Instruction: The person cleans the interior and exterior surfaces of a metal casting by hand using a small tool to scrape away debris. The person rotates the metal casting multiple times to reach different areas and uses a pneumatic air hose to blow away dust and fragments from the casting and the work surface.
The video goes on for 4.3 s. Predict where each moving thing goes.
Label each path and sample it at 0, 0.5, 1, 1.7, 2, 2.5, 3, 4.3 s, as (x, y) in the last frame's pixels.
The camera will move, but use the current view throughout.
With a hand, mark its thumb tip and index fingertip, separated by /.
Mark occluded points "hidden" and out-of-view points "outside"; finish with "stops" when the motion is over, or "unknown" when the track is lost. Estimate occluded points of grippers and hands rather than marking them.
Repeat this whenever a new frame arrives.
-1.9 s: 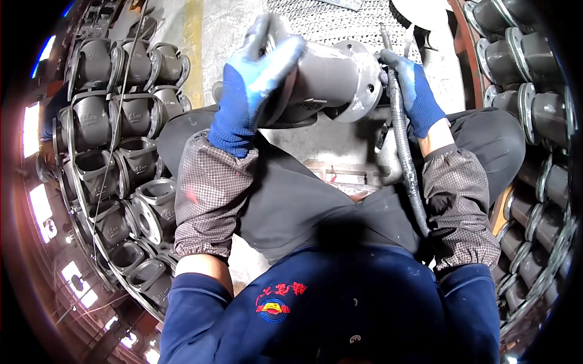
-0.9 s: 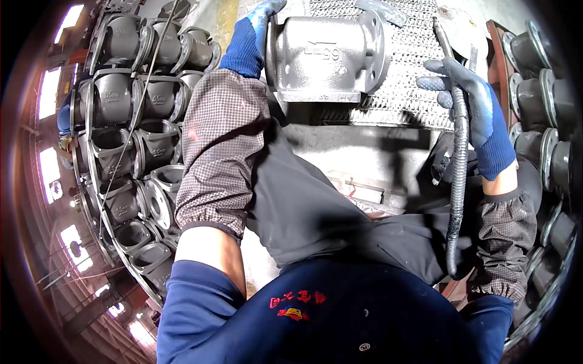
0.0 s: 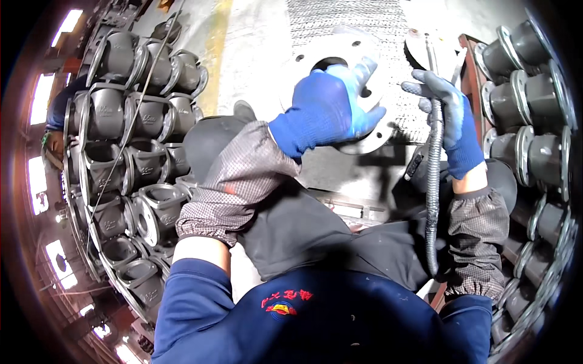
grey flanged metal valve casting: (339, 89) (348, 108) (314, 111) (315, 93) (334, 97) (354, 97) (348, 89) (331, 90)
air blow gun with corrugated hose: (434, 168) (417, 169) (395, 164) (398, 164) (401, 172) (407, 179) (404, 175) (334, 192)
thin flat metal scraper: (445, 105) (420, 107) (384, 93) (408, 94) (416, 95) (423, 108) (415, 100) (329, 128)
left hand: (381, 110)/(372, 58) (297, 61)/(292, 46) (251, 74)/(278, 76) (274, 64)/(309, 70) (246, 63)/(260, 63) (311, 69)/(315, 64) (304, 75)/(310, 65) (297, 78)/(301, 71)
right hand: (432, 77)/(417, 77) (405, 92)/(397, 79) (353, 86)/(355, 65) (386, 65)/(387, 66) (392, 81)/(390, 80) (409, 87)/(401, 88) (400, 92)/(394, 85) (296, 129)/(294, 116)

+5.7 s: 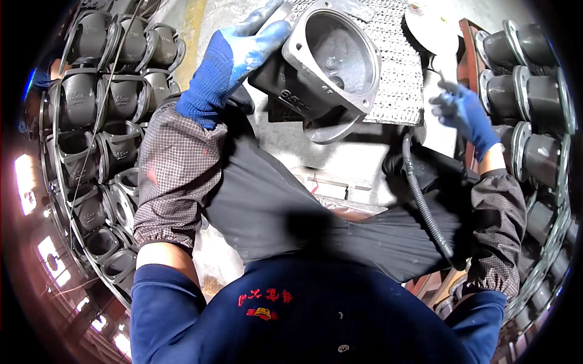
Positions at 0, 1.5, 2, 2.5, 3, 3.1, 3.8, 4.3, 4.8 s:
grey flanged metal valve casting: (317, 73) (323, 70) (311, 74) (309, 75) (299, 81) (314, 75) stops
thin flat metal scraper: (455, 102) (455, 61) (413, 45) (408, 45) (396, 39) (415, 38) (406, 21) (403, 19) (419, 44)
left hand: (282, 28)/(281, 16) (277, 42)/(280, 22) (300, 23)/(293, 3) (298, 23)/(291, 2) (285, 27)/(283, 9) (306, 21)/(303, 0) (302, 27)/(298, 2) (282, 48)/(291, 19) (306, 24)/(298, 3)
right hand: (445, 91)/(438, 85) (447, 50)/(438, 39) (375, 58)/(370, 52) (364, 54)/(361, 47) (350, 59)/(353, 54) (372, 56)/(368, 47) (365, 42)/(354, 37) (358, 40)/(349, 37) (397, 38)/(382, 33)

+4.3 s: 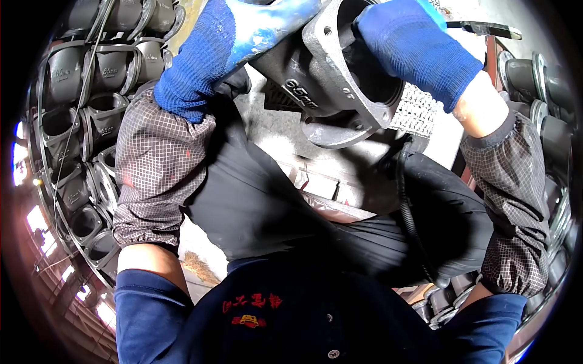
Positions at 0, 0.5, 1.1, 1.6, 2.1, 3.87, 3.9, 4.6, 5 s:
grey flanged metal valve casting: (326, 71) (326, 70) (333, 70) (329, 71) (324, 72) (321, 69) (319, 69) (297, 55) (312, 44)
thin flat metal scraper: (441, 25) (453, 58) (458, 71) (453, 45) (447, 47) (476, 60) (476, 62) (374, 102) (384, 100)
left hand: (291, 31)/outside (327, 9)/outside (329, 16)/outside (326, 11)/outside (319, 10)/outside (290, 24)/outside (278, 34)/(287, 7) (228, 13)/(239, 13) outside
right hand: (382, 36)/(373, 30) (429, 44)/(412, 35) (418, 57)/(416, 51) (414, 39)/(402, 36) (408, 41)/(396, 40) (462, 56)/(451, 35) (471, 66)/(465, 40) (382, 65)/(377, 54) (396, 48)/(386, 41)

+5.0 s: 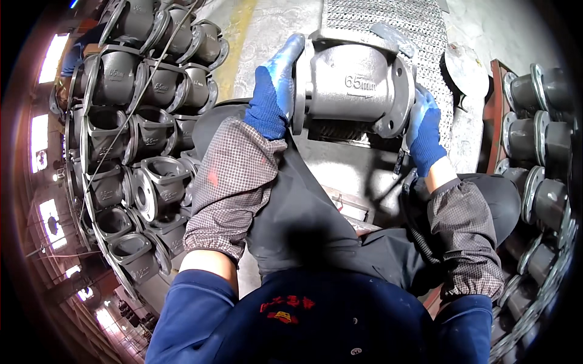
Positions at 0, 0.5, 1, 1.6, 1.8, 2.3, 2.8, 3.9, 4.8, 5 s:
grey flanged metal valve casting: (352, 84) (366, 84) (369, 100) (354, 87) (361, 85) (362, 91) (369, 102) (352, 98) (379, 106) (386, 103)
thin flat metal scraper: (407, 132) (412, 143) (429, 147) (410, 126) (417, 117) (419, 123) (429, 138) (414, 115) (415, 151) (415, 153)
left hand: (294, 42)/(305, 37) (325, 56)/(332, 52) (310, 40)/(329, 44) (288, 34)/(310, 42) (304, 33)/(323, 44) (299, 51)/(317, 55) (319, 44)/(339, 56) (288, 51)/(310, 59) (360, 57)/(365, 44) (370, 52)/(379, 38)
right hand: (415, 86)/(408, 81) (411, 98)/(409, 90) (422, 102)/(427, 85) (419, 80)/(416, 74) (424, 75)/(421, 68) (427, 88)/(424, 83) (429, 85)/(420, 83) (411, 87)/(406, 79) (435, 101)/(422, 100) (433, 109)/(423, 106)

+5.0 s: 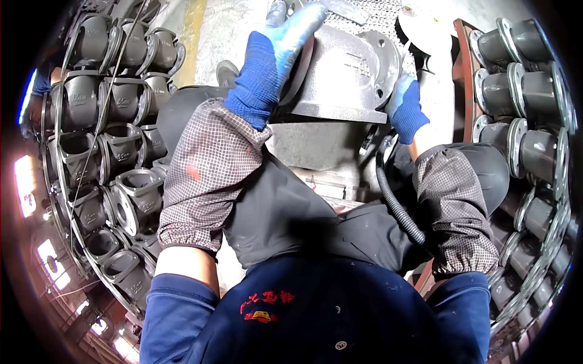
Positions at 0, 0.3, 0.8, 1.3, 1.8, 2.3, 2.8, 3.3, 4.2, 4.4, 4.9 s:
grey flanged metal valve casting: (339, 73) (350, 69) (346, 66) (339, 68) (295, 79) (344, 78) (330, 70) (337, 73) stops
thin flat metal scraper: (383, 120) (417, 96) (447, 93) (408, 78) (361, 55) (391, 147) (448, 115) (443, 110) (450, 108) stops
left hand: (305, 21)/(315, 8) (367, 31)/(328, 6) (330, 111)/(381, 87) (274, 24)/(293, 33) (245, 28)/(279, 38) (360, 33)/(349, 19) (361, 106)/(364, 100) (356, 111)/(362, 93) stops
right hand: (394, 72)/(384, 72) (422, 70)/(416, 64) (449, 57)/(432, 49) (396, 42)/(393, 63) (347, 49)/(343, 45) (397, 141)/(396, 113) (434, 98)/(432, 81) (430, 103)/(427, 80) (440, 101)/(419, 77) (439, 102)/(420, 80) (434, 99)/(419, 81)

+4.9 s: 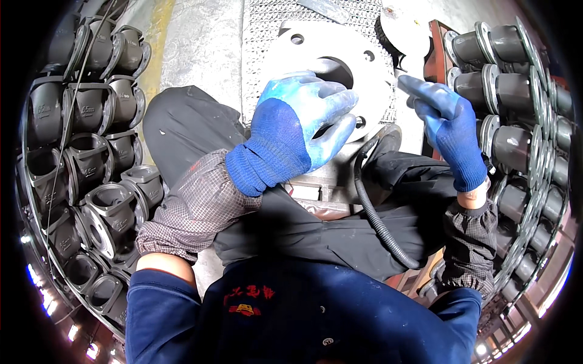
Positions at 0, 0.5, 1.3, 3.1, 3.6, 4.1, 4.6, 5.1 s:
grey flanged metal valve casting: (328, 76) (329, 77) (331, 75) (469, 196) (462, 180) (479, 192) hidden hidden
thin flat metal scraper: (435, 114) (436, 114) (414, 81) (474, 228) (455, 211) (487, 217) (452, 69) (113, 168)
left hand: (342, 116)/(348, 99) (341, 116)/(348, 99) (257, 57)/(264, 55) (473, 186)/(475, 185) (460, 189)/(453, 184) (458, 175)/(451, 173) (409, 150)/(403, 156) (110, 225)/(94, 227)
right hand: (419, 103)/(406, 86) (422, 102)/(411, 83) (399, 60)/(398, 51) (483, 211)/(483, 207) (470, 202)/(467, 199) (493, 200)/(496, 196) (440, 72)/(406, 24) (80, 171)/(91, 150)

